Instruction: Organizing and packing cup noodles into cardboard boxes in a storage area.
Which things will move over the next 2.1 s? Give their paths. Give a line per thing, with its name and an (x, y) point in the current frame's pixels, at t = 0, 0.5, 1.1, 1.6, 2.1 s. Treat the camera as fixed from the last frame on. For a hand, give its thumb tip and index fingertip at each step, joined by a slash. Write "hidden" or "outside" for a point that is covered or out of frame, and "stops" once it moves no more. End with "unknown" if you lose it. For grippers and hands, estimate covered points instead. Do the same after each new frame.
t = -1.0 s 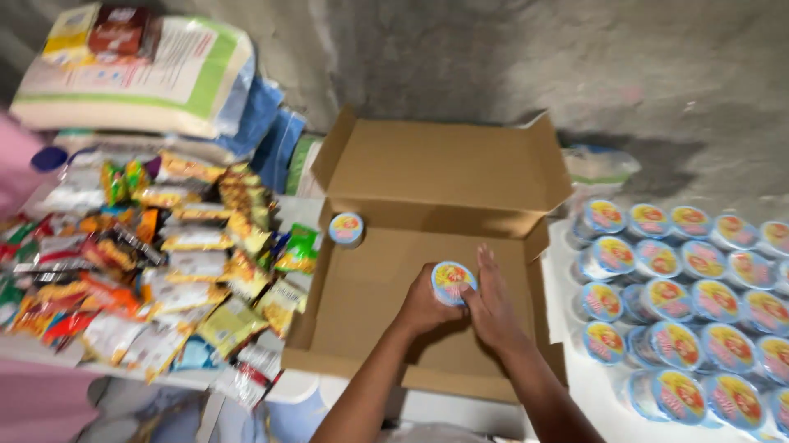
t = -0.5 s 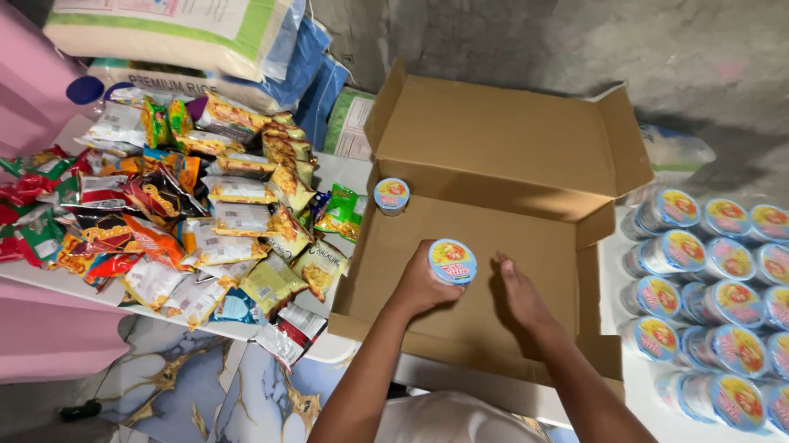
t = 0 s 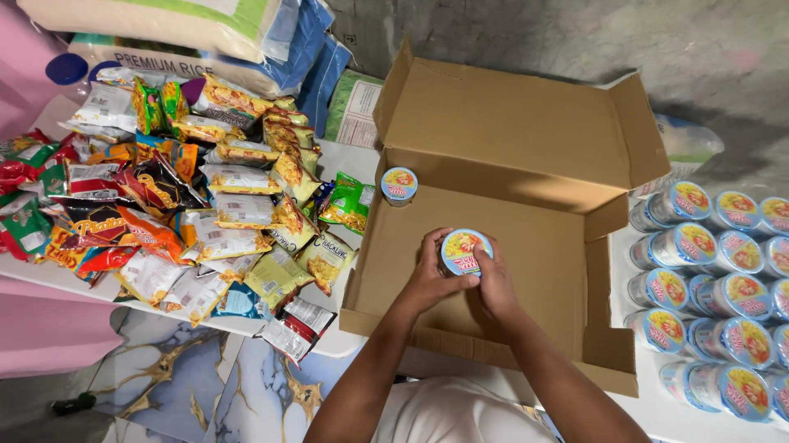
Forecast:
cup noodles with blue-rimmed lid: (465, 253) (441, 246) (439, 214) (442, 204) (447, 204)
left hand: (473, 280)/(452, 231) (420, 225)/(432, 222) (420, 225)/(419, 224) (411, 208)/(413, 224) (424, 214)/(428, 221)
right hand: (479, 244)/(469, 235) (430, 265)/(440, 229) (427, 221)/(452, 195) (429, 208)/(456, 186) (450, 225)/(482, 214)

